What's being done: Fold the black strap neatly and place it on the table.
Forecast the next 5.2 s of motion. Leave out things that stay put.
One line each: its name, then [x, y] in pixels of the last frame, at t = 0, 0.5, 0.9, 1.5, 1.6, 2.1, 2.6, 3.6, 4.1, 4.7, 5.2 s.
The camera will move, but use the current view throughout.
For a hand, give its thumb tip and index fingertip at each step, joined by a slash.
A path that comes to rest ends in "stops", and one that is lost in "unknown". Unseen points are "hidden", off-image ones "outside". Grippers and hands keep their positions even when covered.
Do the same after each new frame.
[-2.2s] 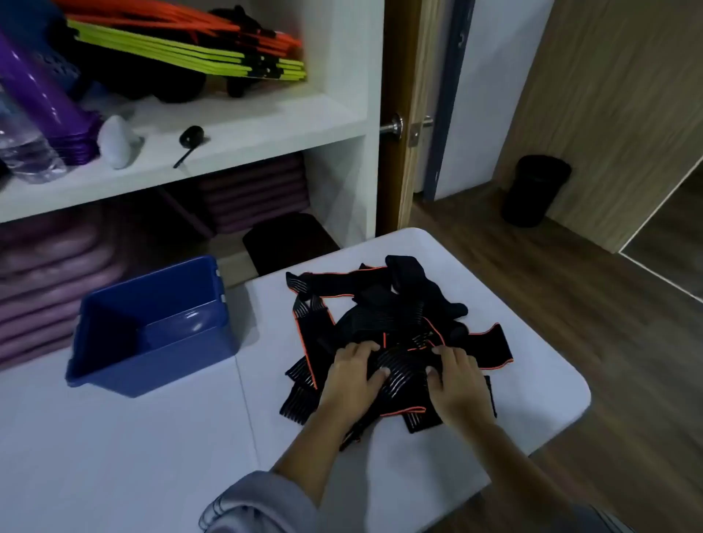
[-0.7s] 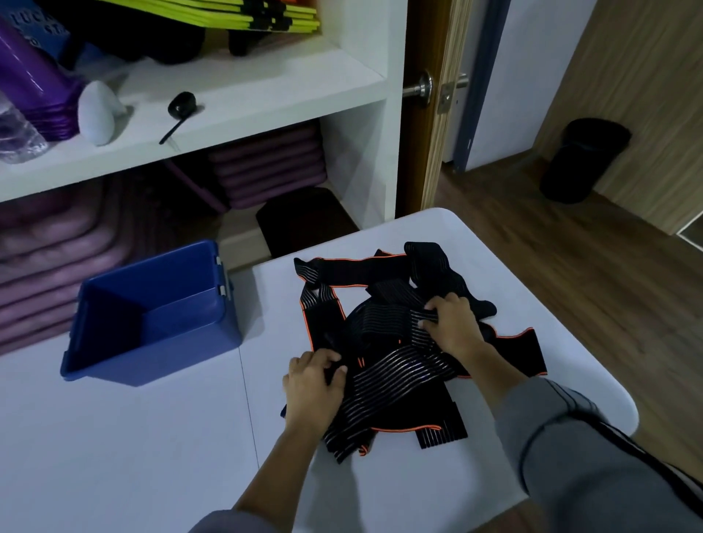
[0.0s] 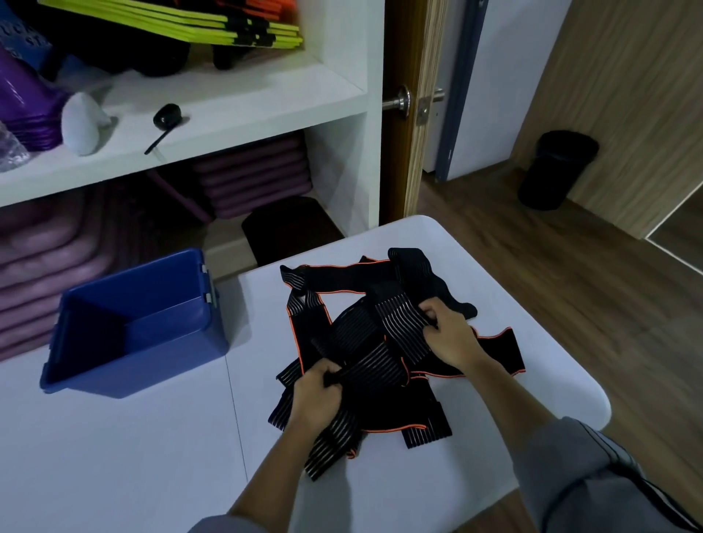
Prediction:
black strap with thin gray stripes: [368, 371] [350, 385] [342, 375] [307, 325] [307, 327] [286, 306] [264, 295] outside outside outside outside
left hand: [333, 386]/[344, 376] [341, 381]/[326, 374] [329, 353]/[341, 345] [289, 257]/[300, 252] [278, 233]/[289, 227] [254, 161]/[229, 143] [216, 142]/[194, 119] outside outside outside outside
right hand: [429, 325]/[419, 309] [414, 342]/[417, 328] [382, 313]/[383, 312] [369, 224]/[359, 217] [363, 202]/[350, 204] [306, 134]/[270, 136] [255, 145]/[232, 116] outside outside outside outside

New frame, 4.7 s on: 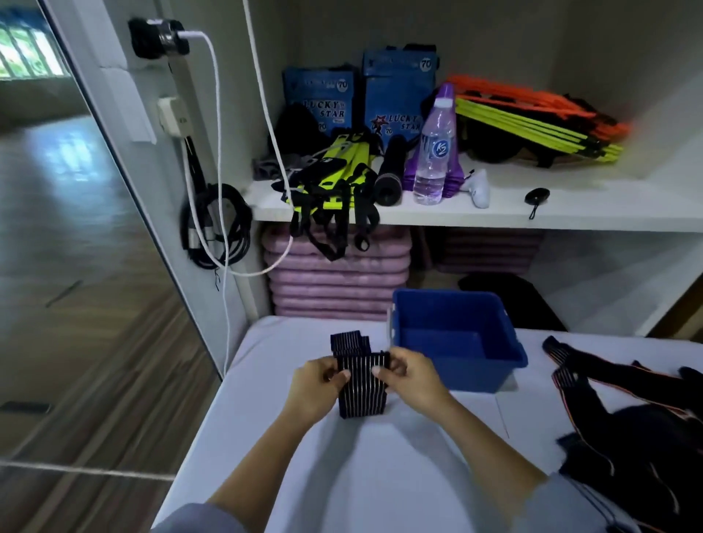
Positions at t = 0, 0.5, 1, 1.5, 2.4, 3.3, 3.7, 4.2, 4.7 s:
black strap with thin gray stripes: [360, 379] [359, 430] [363, 454] [365, 448] [363, 427] [369, 455] [368, 462] stops
left hand: [344, 373]/[346, 380] [343, 523]/outside [324, 460]/[336, 444] [339, 405]/[341, 384] [346, 350]/[345, 342] [350, 446]/[353, 431] [347, 505]/[354, 478] outside outside
right hand: [375, 371]/[377, 371] [394, 517]/[384, 512] [394, 457]/[389, 440] [375, 404]/[374, 386] [366, 357]/[373, 339] [381, 448]/[383, 425] [388, 508]/[384, 472] outside outside

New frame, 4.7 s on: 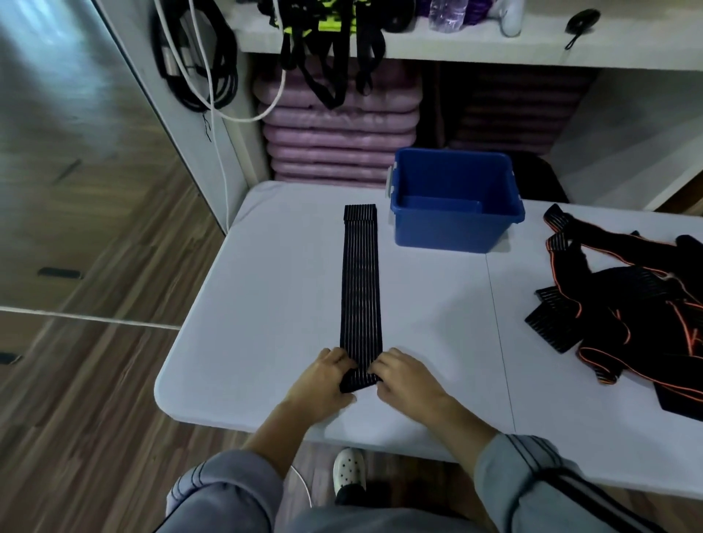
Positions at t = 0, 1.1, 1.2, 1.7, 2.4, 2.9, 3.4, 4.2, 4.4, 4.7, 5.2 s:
left hand: [355, 396]/[357, 362] [344, 352]/[332, 344] [343, 354]/[334, 345] [344, 374]/[345, 355] [342, 354]/[348, 334] [347, 344]/[348, 327] [348, 345]/[346, 333] [354, 340]/[351, 315] [362, 354]/[356, 324] [353, 329]/[350, 311] [356, 326]/[350, 314]
right hand: [383, 374]/[372, 368] [373, 355]/[381, 340] [373, 358]/[372, 339] [373, 357]/[368, 349] [371, 353]/[369, 336] [375, 341]/[372, 332] [373, 347]/[367, 337] [375, 338]/[373, 316] [373, 354]/[370, 322] [377, 326]/[376, 310] [376, 334]/[372, 316]

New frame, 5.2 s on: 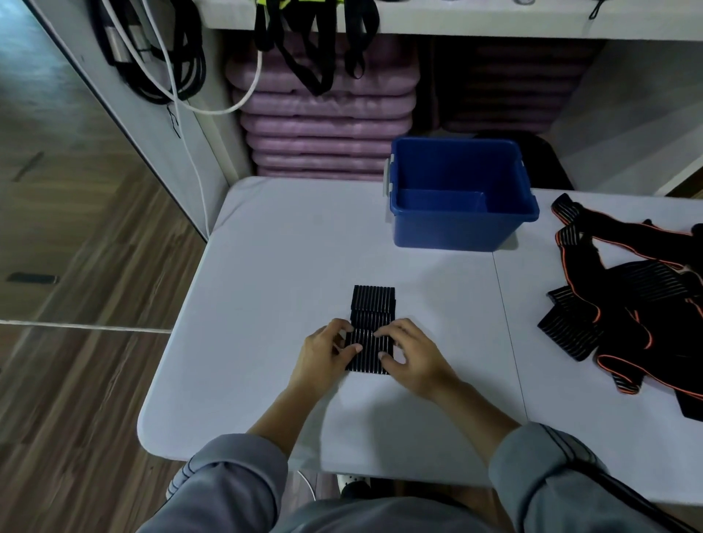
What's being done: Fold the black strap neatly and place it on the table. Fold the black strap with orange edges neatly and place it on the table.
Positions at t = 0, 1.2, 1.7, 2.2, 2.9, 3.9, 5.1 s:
black strap with thin gray stripes: [371, 331] [371, 325] [349, 285] [310, 234] [310, 226] [303, 226] [303, 226]
left hand: [358, 345]/[350, 332] [355, 315]/[354, 308] [331, 276]/[327, 263] [295, 229]/[289, 212] [296, 224]/[287, 201] [485, 340]/[495, 328] [602, 285]/[601, 273]
right hand: [381, 353]/[375, 333] [380, 323]/[384, 307] [355, 282]/[362, 260] [317, 226]/[325, 208] [318, 222]/[326, 201] [537, 347]/[535, 342] [668, 306]/[670, 291]

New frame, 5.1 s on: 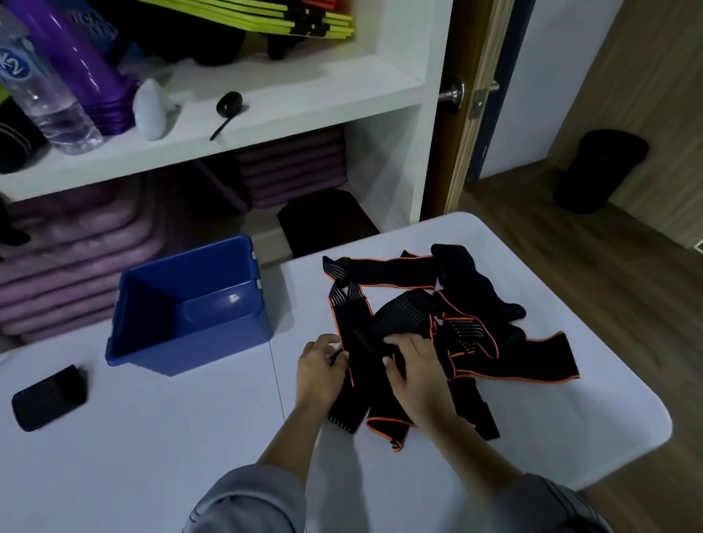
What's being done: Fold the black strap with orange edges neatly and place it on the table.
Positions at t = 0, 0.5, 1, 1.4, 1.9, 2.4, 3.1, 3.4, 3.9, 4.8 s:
black strap with orange edges: [354, 319] [354, 319] [346, 318] [339, 331] [339, 331] [293, 297] [256, 344] [242, 328] [255, 336] [235, 363]
left hand: [343, 352]/[342, 339] [342, 292]/[336, 278] [327, 298]/[327, 297] [313, 311]/[316, 305] [310, 304]/[307, 297] [263, 212]/[245, 193] [224, 184]/[210, 130] [202, 182]/[192, 150] [216, 209]/[181, 158] [201, 192]/[197, 185]
right hand: [387, 358]/[387, 340] [367, 282]/[370, 269] [344, 270]/[344, 253] [334, 278]/[335, 271] [360, 259]/[360, 257] [313, 184]/[306, 184] [246, 148]/[226, 130] [224, 246]/[210, 154] [270, 187]/[223, 159] [227, 201]/[212, 162]

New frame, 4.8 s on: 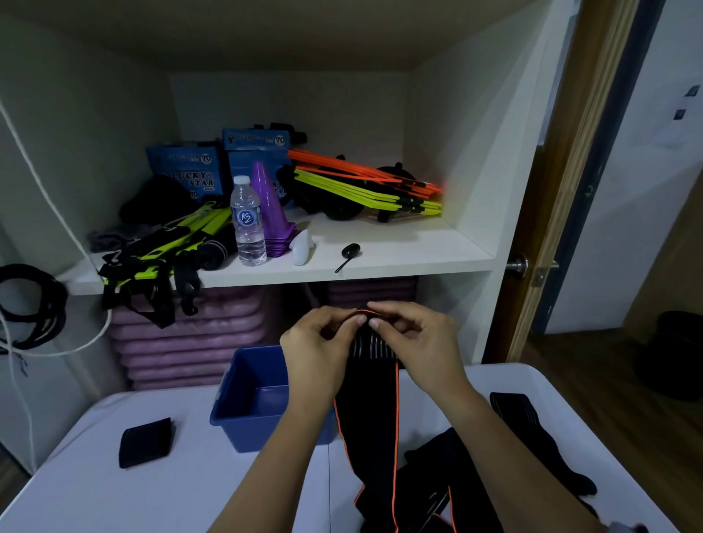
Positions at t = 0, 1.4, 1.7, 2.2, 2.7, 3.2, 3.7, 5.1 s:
black strap with orange edges: [369, 423] outside outside outside outside outside outside outside
left hand: [361, 316]/[361, 312] [241, 460]/[241, 478] [164, 532]/outside outside [269, 495]/[276, 485] [265, 492]/[275, 479] [260, 526]/[273, 508] outside
right hand: [372, 323]/[370, 301] [284, 472]/[278, 442] outside/[212, 520] outside [316, 488]/[316, 487] [320, 498]/[334, 476] outside/[322, 519] outside

